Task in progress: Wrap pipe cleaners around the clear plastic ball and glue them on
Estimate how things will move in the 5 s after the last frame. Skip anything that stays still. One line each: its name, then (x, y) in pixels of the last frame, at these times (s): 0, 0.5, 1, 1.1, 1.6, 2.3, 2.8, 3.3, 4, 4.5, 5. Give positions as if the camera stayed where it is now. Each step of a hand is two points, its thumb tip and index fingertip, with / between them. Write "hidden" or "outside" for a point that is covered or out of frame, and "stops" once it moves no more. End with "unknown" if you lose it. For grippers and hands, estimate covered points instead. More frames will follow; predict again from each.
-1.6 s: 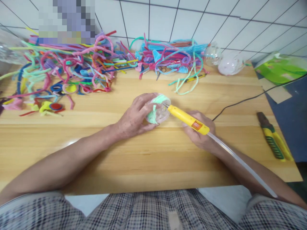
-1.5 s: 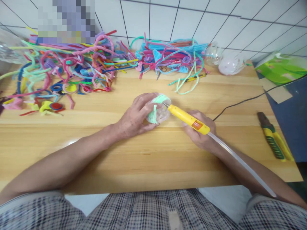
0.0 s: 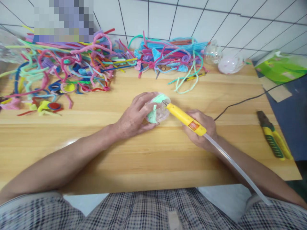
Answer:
yellow hot glue gun: (187, 120) (188, 121) (189, 120) (188, 120) (188, 119) (188, 119) (188, 119) (189, 120) (193, 101) (215, 93) (235, 86)
left hand: (158, 124)/(162, 105) (158, 124)/(160, 103) (158, 123)/(161, 104) (158, 122)/(161, 104) (157, 124)/(161, 104) (158, 124)/(160, 105) (158, 124)/(161, 105) (159, 125)/(161, 105) (156, 122)/(163, 116) (156, 121)/(158, 108) (156, 122)/(160, 111)
right hand: (182, 122)/(181, 117) (183, 123)/(182, 118) (184, 121)/(183, 117) (183, 122)/(183, 117) (184, 121)/(182, 117) (183, 121)/(181, 117) (183, 121)/(181, 117) (184, 121)/(183, 118) (191, 104)/(191, 96) unknown

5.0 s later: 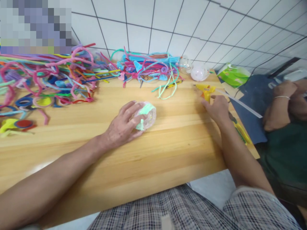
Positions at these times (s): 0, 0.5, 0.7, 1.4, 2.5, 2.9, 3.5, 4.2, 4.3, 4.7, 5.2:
small yellow utility knife: (173, 84) (173, 84) (173, 84) (173, 84) (177, 96) (164, 104) (161, 102) (159, 103) (159, 102) (160, 103) (162, 101)
left hand: (144, 128)/(147, 117) (143, 126)/(145, 114) (144, 127)/(144, 113) (143, 126)/(145, 114) (143, 126)/(145, 115) (144, 126)/(147, 117) (142, 128)/(148, 126) (142, 128)/(150, 124) (143, 129)/(150, 124) (143, 129)/(149, 123) (143, 128)/(149, 121)
right hand: (201, 101)/(205, 101) (182, 98)/(184, 101) (181, 94)/(181, 94) (178, 84)/(175, 86) (181, 104)/(181, 100) (164, 107)/(168, 114) (155, 112)/(160, 115) (154, 112)/(160, 114) (153, 112)/(160, 114) (152, 112)/(160, 114) (153, 107)/(159, 112)

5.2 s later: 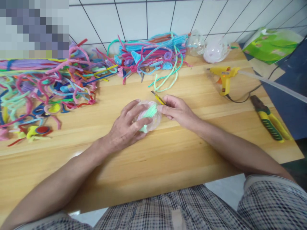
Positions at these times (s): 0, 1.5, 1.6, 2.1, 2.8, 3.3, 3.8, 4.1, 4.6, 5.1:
clear plastic ball wrapped with green and pink pipe cleaners: (149, 116) (148, 117) (148, 117) (148, 116) (149, 116) (149, 116) (148, 115) (145, 113) (128, 106) (134, 112)
small yellow utility knife: (159, 99) (159, 104) (159, 104) (158, 103) (159, 102) (158, 102) (158, 99) (164, 93) (171, 92) (168, 98)
left hand: (147, 127)/(151, 121) (147, 127)/(154, 118) (147, 126)/(153, 118) (146, 126)/(152, 117) (147, 128)/(154, 118) (146, 127)/(154, 115) (147, 128)/(152, 113) (145, 127)/(145, 105) (110, 102)/(129, 98) (114, 109)/(131, 103)
right hand: (152, 106)/(162, 109) (149, 114)/(163, 110) (149, 113)/(163, 110) (150, 112)/(162, 109) (151, 110)/(163, 110) (152, 108)/(162, 109) (154, 104)/(162, 108) (154, 101)/(160, 104) (161, 99)/(161, 98) (160, 102)/(161, 103)

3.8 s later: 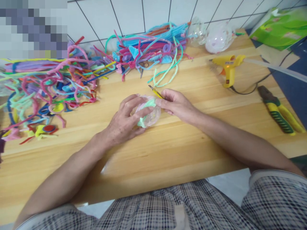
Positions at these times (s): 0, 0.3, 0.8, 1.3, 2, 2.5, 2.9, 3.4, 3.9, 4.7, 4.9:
clear plastic ball wrapped with green and pink pipe cleaners: (148, 111) (145, 109) (128, 103) (134, 108) (146, 111) (146, 112) (144, 108) (145, 110) (146, 110) (147, 112) (147, 114)
small yellow utility knife: (157, 94) (163, 88) (172, 85) (170, 91) (162, 102) (163, 109) stops
left hand: (148, 124)/(152, 109) (146, 123)/(144, 101) (109, 99)/(128, 94) (113, 105)/(131, 100) (150, 128)/(136, 96) (152, 127)/(143, 102) (136, 112)/(134, 98) (137, 113)/(139, 103) (133, 110)/(142, 100) (135, 107)/(141, 99) (136, 107)/(141, 101)
right hand: (153, 99)/(162, 103) (153, 96)/(160, 99) (161, 94)/(161, 93) (159, 97)/(161, 98) (162, 118)/(158, 95) (158, 133)/(151, 100) (156, 126)/(155, 101) (153, 125)/(156, 100) (154, 126)/(157, 99) (151, 129)/(157, 98) (150, 131)/(156, 98)

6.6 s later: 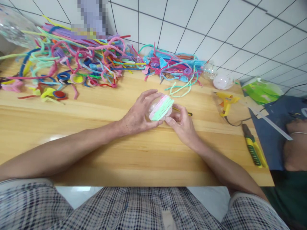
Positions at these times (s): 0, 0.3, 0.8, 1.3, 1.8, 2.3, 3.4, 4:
clear plastic ball wrapped with green and pink pipe cleaners: (161, 108) (159, 107) (162, 113) stops
left hand: (161, 123)/(163, 95) (159, 121)/(162, 93) (161, 127)/(169, 102) (161, 126)/(168, 102) (161, 129)/(170, 105) (161, 129)/(170, 105) (161, 128)/(171, 104) (161, 126)/(172, 106)
right hand: (164, 117)/(170, 106) (174, 113)/(177, 106) (169, 117)/(171, 114) (169, 117)/(172, 115) (171, 107)/(176, 116) (172, 111)/(174, 111) (169, 117)/(171, 116) (170, 117)/(171, 118)

